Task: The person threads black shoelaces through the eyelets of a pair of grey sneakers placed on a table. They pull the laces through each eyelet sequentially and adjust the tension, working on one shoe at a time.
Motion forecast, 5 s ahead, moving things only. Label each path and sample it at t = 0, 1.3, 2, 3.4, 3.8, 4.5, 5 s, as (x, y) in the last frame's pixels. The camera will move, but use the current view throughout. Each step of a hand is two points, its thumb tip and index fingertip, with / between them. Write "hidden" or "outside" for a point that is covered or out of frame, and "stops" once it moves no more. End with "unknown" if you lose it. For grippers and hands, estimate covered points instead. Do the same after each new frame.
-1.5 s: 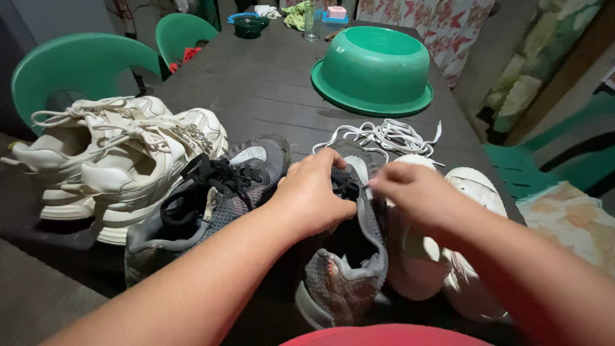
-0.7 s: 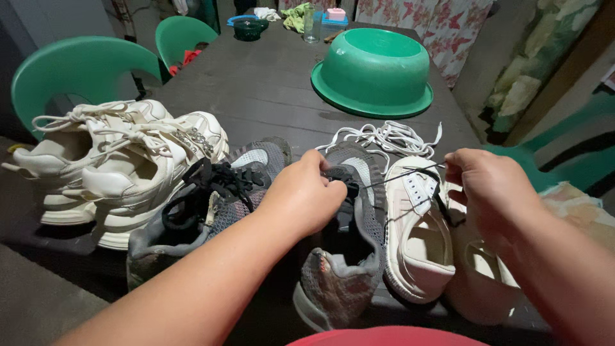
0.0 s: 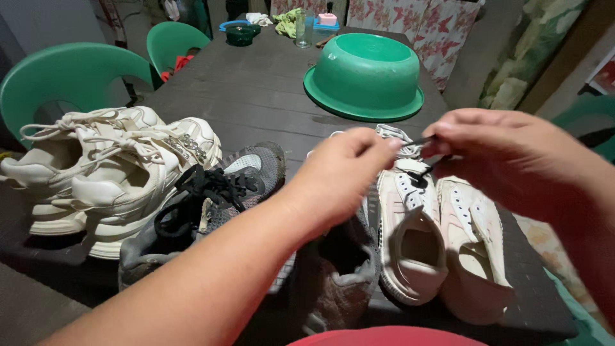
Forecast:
black shoelace: (411, 146) (406, 215) (327, 199) (293, 199) (322, 190) (292, 199) (338, 191)
left hand: (390, 148)/(386, 163) (314, 154)/(315, 147) (319, 208)/(306, 213) (195, 101)/(203, 108) (310, 192)/(303, 184) (167, 169)/(172, 156) (325, 204)/(318, 196)
right hand: (458, 123)/(438, 135) (491, 103)/(487, 91) (338, 203)/(342, 214) (335, 215)/(345, 212) (334, 214)/(341, 205) (338, 214)/(344, 181) (346, 223)/(360, 166)

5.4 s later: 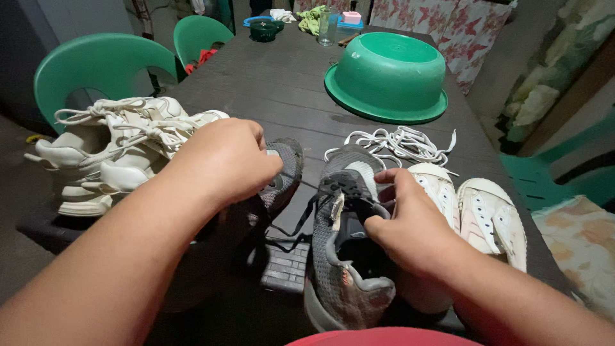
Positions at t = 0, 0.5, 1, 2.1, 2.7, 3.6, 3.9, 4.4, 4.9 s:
grey mesh sneaker: (348, 235) (347, 236) (351, 235) (349, 236) (349, 236) (361, 246) stops
black shoelace: (313, 197) (331, 195) (333, 188) (340, 185) (332, 181) (375, 209) (378, 208) (373, 203) (393, 190)
left hand: (266, 163)/(259, 158) (315, 197)/(311, 187) (324, 149)/(318, 166) (336, 136)/(326, 157) outside/(262, 29) (364, 205)/(359, 203) (370, 209)/(358, 204) (362, 206)/(356, 206) (364, 216)/(355, 204)
right hand: (369, 219)/(380, 178) (372, 213)/(368, 193) (370, 210)/(365, 193) (373, 145)/(359, 162) (380, 154)/(363, 163) (387, 211)/(378, 207) (387, 213)/(378, 208) (389, 204)/(375, 205) (439, 175)/(428, 179)

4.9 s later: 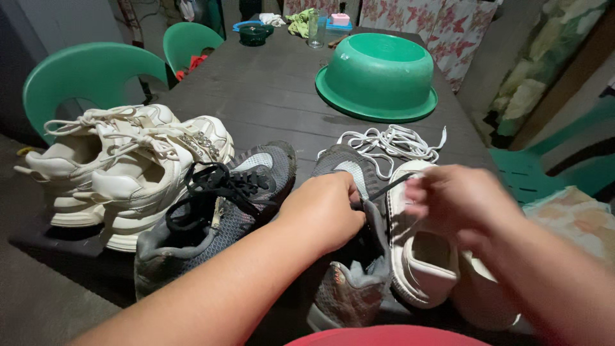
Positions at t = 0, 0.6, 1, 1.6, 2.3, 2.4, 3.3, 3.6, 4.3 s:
grey mesh sneaker: (356, 243) (354, 245) (355, 243) (354, 241) (347, 233) (348, 233) (342, 243) (342, 243) (343, 237)
black shoelace: (386, 188) (392, 194) (397, 182) (352, 193) (380, 194) (396, 190) (451, 168) (458, 206) (343, 192)
left hand: (358, 215)/(348, 203) (356, 204)/(362, 172) (351, 221)/(352, 173) (348, 216)/(357, 162) (337, 201)/(321, 178) (337, 199)/(320, 180) (417, 178)/(403, 192) (399, 218)/(399, 209) (335, 201)/(325, 202)
right hand: (431, 171)/(421, 176) (443, 160)/(432, 153) (459, 155)/(447, 161) (375, 198)/(371, 203) (437, 192)/(438, 205) (465, 176)/(457, 188) outside outside (355, 201)/(354, 205)

